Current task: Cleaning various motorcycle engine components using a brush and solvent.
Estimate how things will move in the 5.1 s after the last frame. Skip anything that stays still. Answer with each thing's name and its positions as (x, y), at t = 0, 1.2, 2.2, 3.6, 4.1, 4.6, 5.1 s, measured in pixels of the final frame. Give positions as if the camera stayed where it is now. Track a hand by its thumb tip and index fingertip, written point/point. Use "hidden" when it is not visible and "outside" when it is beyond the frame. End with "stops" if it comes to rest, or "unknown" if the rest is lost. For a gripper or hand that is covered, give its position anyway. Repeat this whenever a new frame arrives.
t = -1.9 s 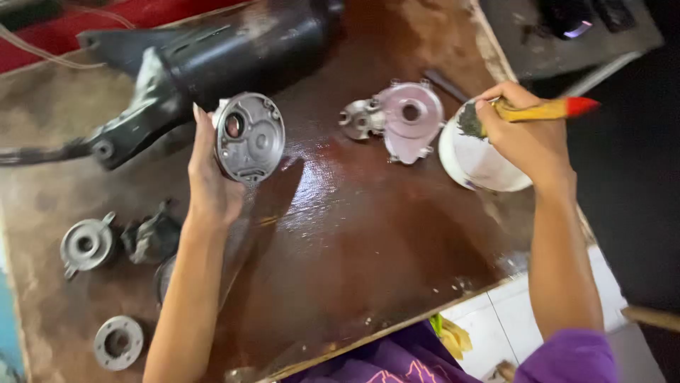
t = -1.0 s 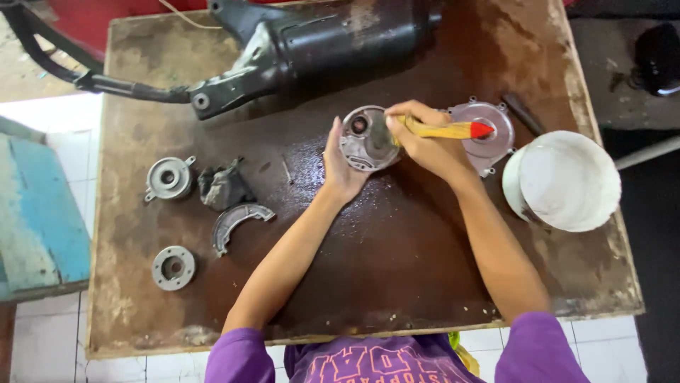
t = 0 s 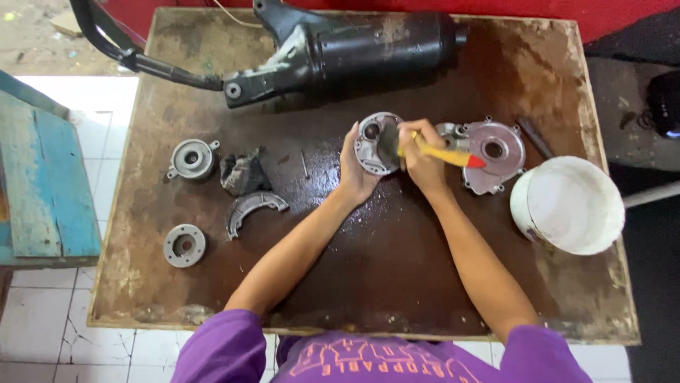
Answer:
round silver engine cover: (380, 143) (384, 124) (385, 120) (387, 125) (388, 124) (392, 129) (389, 121)
yellow paintbrush with red tip: (430, 151) (436, 146) (449, 138) (441, 141) (447, 135) (442, 139) (423, 150)
left hand: (354, 125)/(383, 126) (357, 106)/(383, 104) (358, 102)/(383, 100) (362, 106)/(385, 105) (364, 104)/(381, 104) (372, 110)/(382, 115) (364, 99)/(389, 104)
right hand: (398, 136)/(394, 139) (406, 132)/(404, 135) (414, 119)/(415, 118) (403, 143)/(403, 137) (421, 118)/(418, 118) (416, 123)/(409, 118) (403, 135)/(394, 129)

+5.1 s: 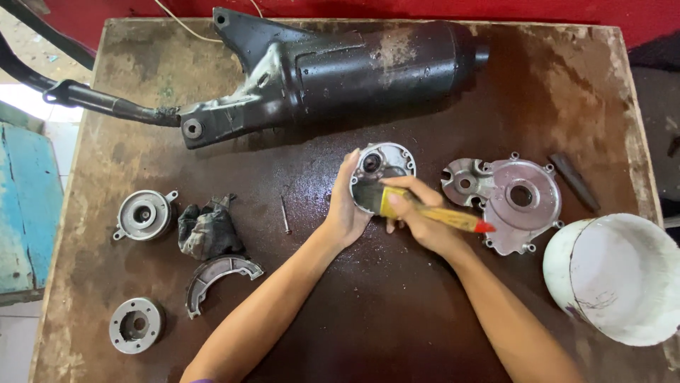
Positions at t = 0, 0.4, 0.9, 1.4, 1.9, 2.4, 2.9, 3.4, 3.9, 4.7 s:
yellow paintbrush with red tip: (423, 211) (447, 199) (443, 202) (436, 210) (435, 209) (443, 200) (445, 196) (439, 202) (435, 202) (432, 199)
left hand: (353, 153)/(383, 157) (341, 151)/(376, 152) (343, 151)/(375, 150) (343, 150)/(377, 153) (339, 151)/(367, 149) (343, 150)/(375, 150) (341, 151)/(373, 152) (338, 149)/(375, 149) (340, 144)/(375, 145) (343, 146)/(376, 148)
right hand: (399, 192)/(389, 183) (414, 178)/(400, 172) (408, 183)/(397, 178) (404, 188)/(393, 187) (404, 183)/(393, 179) (409, 179)/(397, 176) (410, 177)/(395, 173) (403, 184)/(392, 179) (405, 181)/(393, 180) (405, 170)/(400, 165)

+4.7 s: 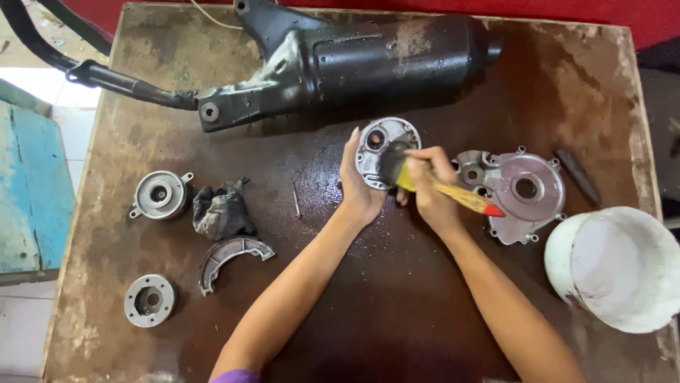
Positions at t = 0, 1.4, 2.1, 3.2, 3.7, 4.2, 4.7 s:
yellow paintbrush with red tip: (441, 188) (438, 185) (451, 174) (450, 172) (437, 179) (439, 185) (453, 170)
right hand: (415, 159)/(409, 154) (411, 164)/(401, 166) (421, 152)/(410, 150) (418, 152)/(406, 151) (407, 161)/(399, 159) (411, 160)/(404, 155) (423, 151)/(411, 147)

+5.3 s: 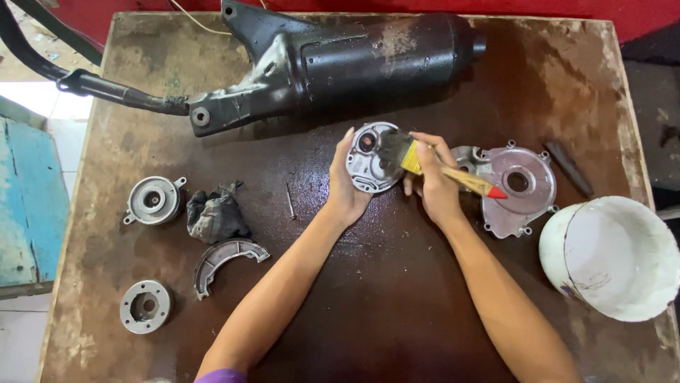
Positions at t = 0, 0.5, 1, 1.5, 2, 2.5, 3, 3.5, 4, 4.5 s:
round silver engine cover: (376, 157) (378, 152) (392, 151) (376, 154) (380, 159) (375, 156) (371, 154) stops
yellow paintbrush with red tip: (442, 171) (456, 182) outside (548, 194) (442, 166) (441, 175) (441, 175) (443, 171) (440, 170) (431, 176)
left hand: (347, 134)/(371, 133) (344, 126)/(374, 124) (362, 127)/(394, 122) (341, 131)/(371, 128) (351, 135)/(381, 137) (344, 134)/(377, 136) (338, 133)/(367, 130) stops
right hand: (413, 153)/(400, 147) (420, 166)/(409, 164) (654, 222)/(648, 223) (494, 165)/(484, 161) (419, 138)/(409, 133) (417, 147)/(408, 144) (417, 150)/(412, 149) (417, 147)/(408, 148) (412, 149)/(405, 148) (395, 165)/(391, 166)

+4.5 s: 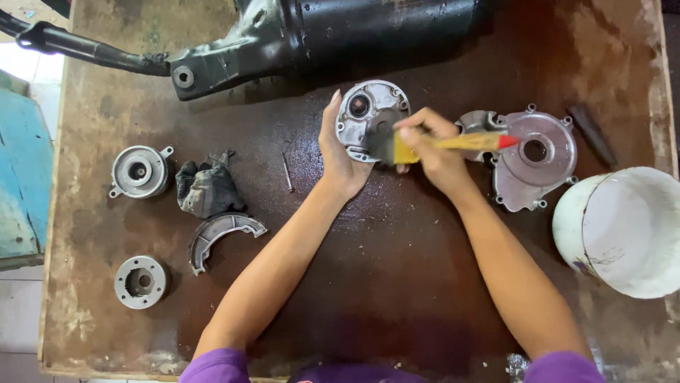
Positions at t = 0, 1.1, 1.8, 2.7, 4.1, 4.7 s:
yellow paintbrush with red tip: (441, 144) (438, 149) (454, 135) (437, 150) (436, 152) (429, 156)
right hand: (402, 132)/(398, 133) (401, 137)/(400, 138) (426, 110)/(426, 108) (402, 126)/(399, 126) (399, 132)/(394, 129) (391, 140)/(390, 137)

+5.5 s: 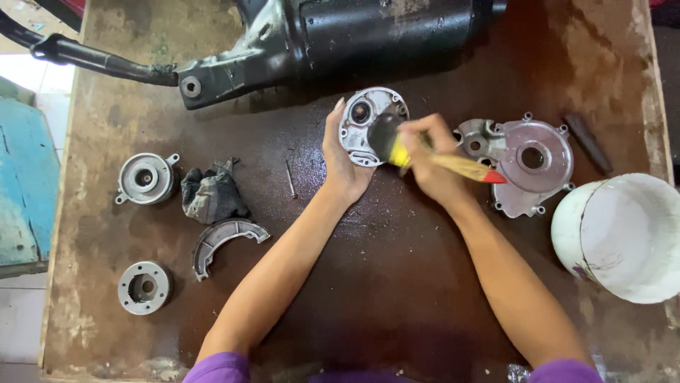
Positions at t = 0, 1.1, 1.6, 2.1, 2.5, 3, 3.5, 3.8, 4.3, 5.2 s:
yellow paintbrush with red tip: (437, 160) (446, 148) (436, 151) (420, 161) (435, 147) (413, 162) (421, 167) (424, 165) (434, 160) (428, 162)
right hand: (405, 137)/(405, 131) (421, 120)/(414, 117) (406, 131)/(399, 127) (385, 150)/(378, 138) (408, 126)/(408, 105) (378, 154)/(372, 132) (388, 151)/(379, 138) (390, 148)/(381, 143) (399, 141)/(390, 137) (391, 144)/(383, 140)

